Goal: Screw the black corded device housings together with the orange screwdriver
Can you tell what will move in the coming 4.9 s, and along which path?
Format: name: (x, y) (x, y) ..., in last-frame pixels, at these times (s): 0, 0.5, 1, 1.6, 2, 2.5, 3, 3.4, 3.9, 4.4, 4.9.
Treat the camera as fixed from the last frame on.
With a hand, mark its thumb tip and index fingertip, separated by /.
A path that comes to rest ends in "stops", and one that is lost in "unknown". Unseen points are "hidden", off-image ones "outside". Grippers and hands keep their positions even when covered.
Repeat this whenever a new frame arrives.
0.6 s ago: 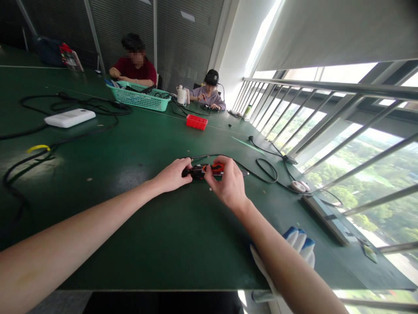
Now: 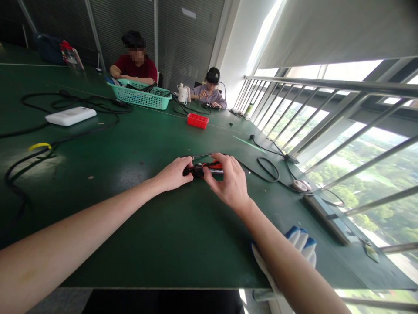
orange screwdriver: (215, 166) (239, 162) (229, 163) (235, 160) (232, 159) (221, 166) (218, 168) (219, 168) (219, 167) (215, 167) (240, 164)
right hand: (210, 169)/(212, 160) (227, 162)/(233, 158) (222, 165)/(226, 155) (225, 160)/(234, 153) (223, 163)/(232, 151) (210, 168)/(216, 161) (210, 169)/(215, 162) (211, 169)/(215, 163) (211, 169)/(216, 162) (210, 170)/(211, 163) (232, 161)/(237, 160)

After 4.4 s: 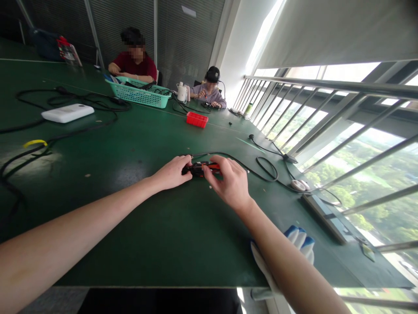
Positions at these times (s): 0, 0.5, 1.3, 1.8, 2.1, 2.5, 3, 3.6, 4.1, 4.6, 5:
orange screwdriver: (214, 167) (238, 163) (230, 162) (238, 160) (231, 161) (231, 160) (220, 171) (255, 167) stops
black corded device: (202, 169) (208, 170) (208, 168) (208, 170) (207, 170) (208, 170) (210, 170) (250, 169) stops
left hand: (190, 174)/(189, 171) (190, 174)/(191, 170) (189, 174)/(191, 169) (189, 174)/(191, 170) (190, 175)/(191, 170) (189, 174)/(191, 169) (197, 173)/(200, 169) (198, 176)/(199, 171) stops
right hand: (208, 170)/(209, 162) (230, 160)/(235, 159) (222, 163)/(225, 155) (230, 158)/(238, 153) (223, 161)/(231, 152) (227, 161)/(229, 153) (215, 177)/(210, 162) (247, 174)/(252, 169) (247, 174)/(250, 167) (249, 172)/(252, 166) (246, 175)/(253, 170)

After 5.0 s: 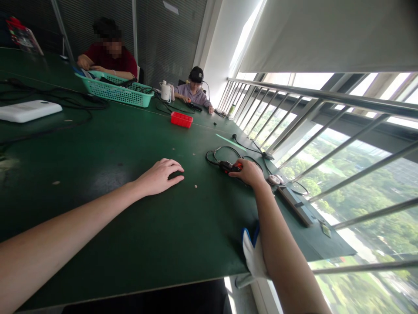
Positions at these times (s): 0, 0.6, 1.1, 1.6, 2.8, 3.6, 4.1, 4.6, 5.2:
orange screwdriver: (238, 165) (245, 148) (240, 149) (240, 152) hidden (204, 177) (243, 161) (236, 165) (236, 164)
black housing cover: hidden hidden hidden hidden (230, 166) (189, 179) (217, 173) stops
left hand: (184, 178)/(185, 174) (185, 178)/(185, 174) (184, 178)/(185, 174) (184, 178)/(184, 174) (184, 177)/(185, 175) (186, 186)/(185, 163) (187, 185)/(189, 180) (181, 185)/(180, 173) (187, 187)/(178, 188)
right hand: (230, 174)/(236, 168) (236, 149)/(242, 143) (234, 149)/(237, 149) (236, 153)/(239, 144) (230, 173)/(234, 163) (194, 188)/(195, 174) (232, 161)/(235, 163) (232, 167)/(235, 169) (231, 165)/(234, 165)

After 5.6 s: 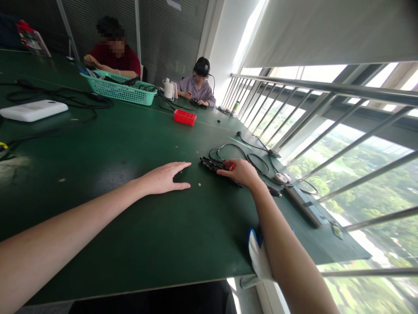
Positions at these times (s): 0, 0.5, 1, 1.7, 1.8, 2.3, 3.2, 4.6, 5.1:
orange screwdriver: (231, 166) hidden hidden hidden hidden hidden (211, 172) (208, 167) (202, 173)
black corded device: (251, 177) (251, 177) (244, 171) (222, 163) (209, 163) (198, 165) (194, 172) (197, 170) (193, 169)
black housing cover: (220, 170) (251, 160) (241, 167) (220, 161) (207, 162) (197, 163) hidden hidden hidden
left hand: (190, 185)/(191, 165) (189, 180)/(194, 177) (188, 180)/(194, 177) (195, 177)/(200, 172) (191, 167)/(194, 163) (188, 166)/(189, 160) (186, 180)/(192, 165) (187, 179)/(190, 166) (188, 177)/(188, 164)
right hand: (216, 171)/(224, 166) (247, 166)/(253, 159) (242, 171)/(244, 165) (226, 167)/(221, 159) (216, 168)/(209, 158) (209, 169)/(205, 164) (203, 172)/(201, 171) (202, 167)/(200, 165) (193, 174)/(188, 168)

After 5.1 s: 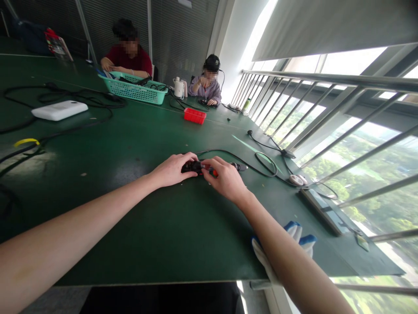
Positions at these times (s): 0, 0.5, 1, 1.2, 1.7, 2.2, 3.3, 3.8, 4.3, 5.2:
orange screwdriver: (213, 172) (213, 172) (213, 172) (217, 169) (231, 161) (220, 163) (218, 165) (242, 156) (231, 156) (229, 159)
black corded device: (204, 167) (212, 167) (202, 168) (202, 168) (209, 169) (204, 168) (203, 168) (208, 168) stops
left hand: (198, 175)/(199, 162) (193, 174)/(195, 162) (199, 162)/(197, 161) (193, 162)/(192, 162) (190, 167)/(192, 168) (189, 171)/(190, 167) stops
right hand: (203, 173)/(198, 166) (194, 178)/(194, 178) (204, 167)/(196, 161) (205, 170)/(198, 163) (219, 161)/(225, 151) (209, 168)/(215, 159) (209, 166)/(212, 154) (233, 153)/(240, 150) (225, 158)/(230, 148) (222, 159)/(227, 155)

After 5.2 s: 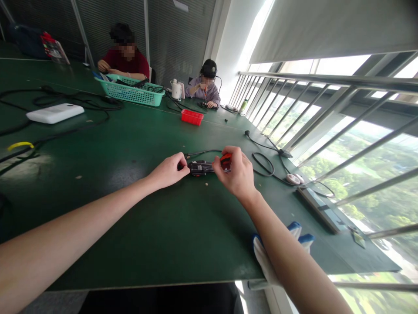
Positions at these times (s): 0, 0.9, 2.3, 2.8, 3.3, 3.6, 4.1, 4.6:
orange screwdriver: (225, 160) (229, 159) (233, 154) (230, 155) (213, 166) (214, 166) (215, 163) (235, 160)
right hand: (218, 159)/(223, 155) (218, 159)/(225, 153) (224, 154)/(230, 151) (220, 157)/(225, 151) (205, 167)/(208, 162) (205, 167)/(209, 162) (207, 166)/(209, 160) (227, 157)/(230, 156)

